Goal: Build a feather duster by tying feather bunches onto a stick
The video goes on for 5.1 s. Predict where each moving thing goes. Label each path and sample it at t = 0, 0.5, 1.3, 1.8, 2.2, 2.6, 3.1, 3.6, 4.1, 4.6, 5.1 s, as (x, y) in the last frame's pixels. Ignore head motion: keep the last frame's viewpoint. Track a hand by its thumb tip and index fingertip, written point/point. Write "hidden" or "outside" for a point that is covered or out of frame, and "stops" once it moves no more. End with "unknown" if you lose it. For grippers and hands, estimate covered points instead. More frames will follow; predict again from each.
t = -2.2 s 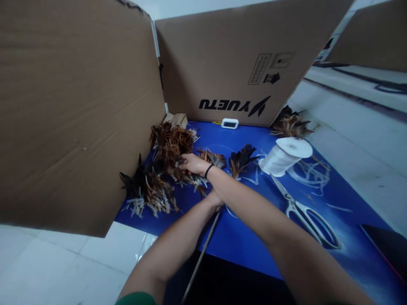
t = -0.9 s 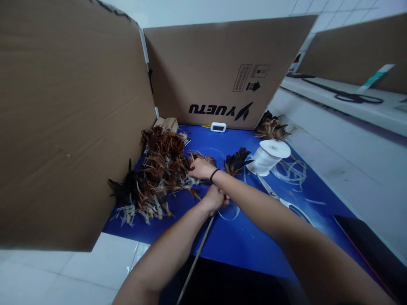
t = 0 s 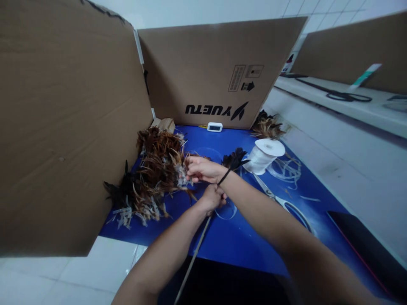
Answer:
stick feather duster: (214, 203) (214, 201) (214, 207) (214, 202) (215, 199) (215, 194) (223, 192) (227, 196) stops
brown feather bunch: hidden hidden hidden hidden (177, 170) (229, 126) (262, 168) (249, 176) (245, 175) stops
white ribbon strand: (231, 216) (232, 216) (229, 217) (230, 214) (231, 211) (231, 208) (239, 209) (243, 212) (243, 212) (240, 213) (240, 213)
right hand: (186, 175)/(185, 166) (188, 171)/(186, 162) (186, 175)/(185, 172) (180, 183)/(183, 181) (180, 176)/(181, 177) (221, 144)/(222, 145) (252, 177)/(250, 179) (241, 185)/(242, 188) (239, 186)/(234, 184) (238, 188)/(235, 186) (238, 183)/(237, 187)

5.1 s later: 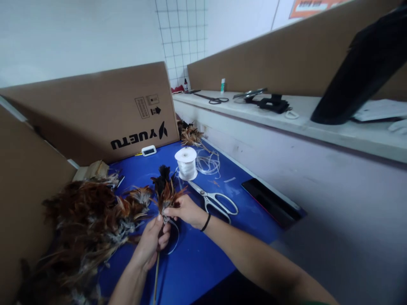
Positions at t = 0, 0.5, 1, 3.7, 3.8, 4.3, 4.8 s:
long tan feather bunch: hidden hidden hidden (35, 207) (40, 196) (86, 173) (166, 177)
right hand: (162, 212)/(167, 213) (165, 214)/(169, 214) (166, 214)/(171, 216) (57, 210)/(57, 203) (62, 209)/(63, 199) (100, 192)/(105, 191) (160, 197)/(164, 193)

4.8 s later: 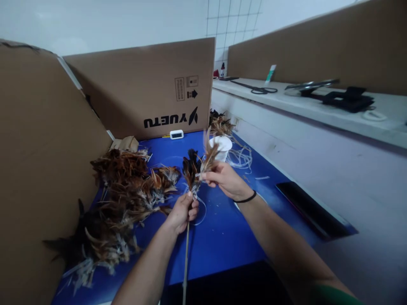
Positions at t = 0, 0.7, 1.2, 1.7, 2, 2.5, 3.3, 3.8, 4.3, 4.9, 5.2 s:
stick feather duster: (191, 204) (196, 208) (195, 209) (196, 208) (196, 208) (195, 207) (194, 207) (198, 209) stops
long tan feather bunch: (208, 158) (195, 167) (191, 172) (191, 172) (190, 173) (191, 172) (189, 174) (194, 175) (196, 175) hidden hidden
white ribbon strand: (204, 215) (209, 216) stops
left hand: (194, 189)/(193, 200) (202, 194)/(200, 204) (202, 195)/(200, 204) (202, 195)/(199, 204) (202, 194)/(198, 203) (201, 192)/(197, 203) (198, 193)/(195, 203) (199, 195)/(200, 204) stops
right hand: (200, 175)/(203, 173) (190, 181)/(191, 182) (189, 186)/(193, 182) (190, 186)/(193, 182) (190, 187)/(193, 182) (191, 186)/(193, 183) (212, 176)/(210, 176) (208, 203)/(194, 191) (208, 200)/(195, 192) (204, 198)/(194, 194) (203, 196)/(195, 190)

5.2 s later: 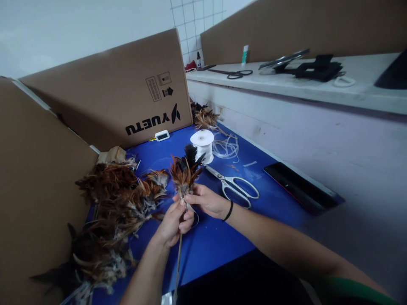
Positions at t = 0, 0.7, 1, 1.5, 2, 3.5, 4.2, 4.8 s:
stick feather duster: (184, 210) (185, 212) (184, 212) (184, 215) (189, 216) (188, 216) (189, 224) (190, 218)
white ribbon strand: (198, 219) (197, 222) (197, 221) (197, 223) (200, 224) (199, 225) (199, 228) (202, 226)
left hand: (186, 199)/(188, 209) (187, 199)/(189, 208) (186, 199)/(188, 208) (190, 199)/(188, 209) (194, 202)/(192, 210) (193, 201)/(192, 210) (195, 212)/(193, 219) (195, 201)/(198, 209)
right hand: (186, 199)/(179, 194) (188, 201)/(176, 199) (188, 199)/(187, 197) (181, 193)/(183, 195) (188, 199)/(193, 200) (188, 197)/(191, 203) (130, 216)/(136, 206) (142, 185)/(142, 179)

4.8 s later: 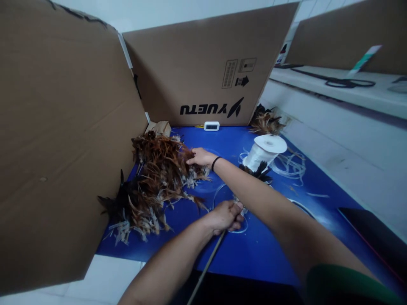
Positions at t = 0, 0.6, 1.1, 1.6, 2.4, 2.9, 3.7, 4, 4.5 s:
stick feather duster: (232, 215) (232, 215) (233, 214) (231, 216) (231, 206) (230, 201) (234, 203) stops
golden brown feather bunch: hidden hidden hidden (179, 172) (219, 140) (264, 179) (251, 179) (246, 180) (247, 180)
white ribbon strand: (245, 229) (245, 230) (245, 228) (245, 230) (243, 222) (239, 214) (242, 219) (250, 222) (250, 221)
left hand: (246, 203)/(242, 211) (245, 203)/(243, 212) (247, 201)/(241, 209) (246, 206)/(246, 209) (243, 194)/(235, 204) (235, 188)/(234, 196) (239, 191)/(241, 199) stops
right hand: (187, 163)/(187, 157) (183, 174)/(188, 174) (192, 172)/(191, 168) (179, 178)/(183, 175) (218, 153)/(221, 153) (255, 186)/(255, 189) (246, 186)/(250, 187) (244, 188)/(244, 188) (244, 189)/(244, 190)

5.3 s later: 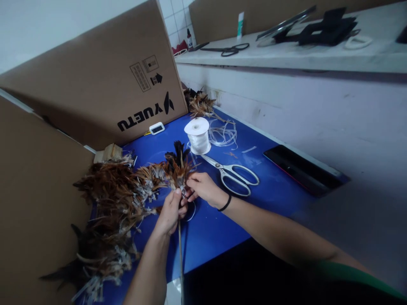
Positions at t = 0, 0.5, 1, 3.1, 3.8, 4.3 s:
stick feather duster: (179, 202) (179, 201) (179, 201) (122, 217) (117, 216) (120, 214)
small reddish feather bunch: hidden hidden hidden hidden (151, 176) (147, 162)
white ribbon strand: (194, 212) (193, 211) (195, 209) (165, 215) (157, 211) (159, 212)
left hand: (181, 188)/(186, 196) (180, 189)/(185, 198) (181, 188)/(184, 197) (117, 204)/(127, 214) (108, 203)/(113, 209) (114, 201)/(117, 206)
right hand: (184, 184)/(185, 186) (181, 187)/(186, 189) (183, 187)/(186, 188) (178, 200)/(180, 210) (149, 184)/(152, 179) (144, 172)/(150, 173)

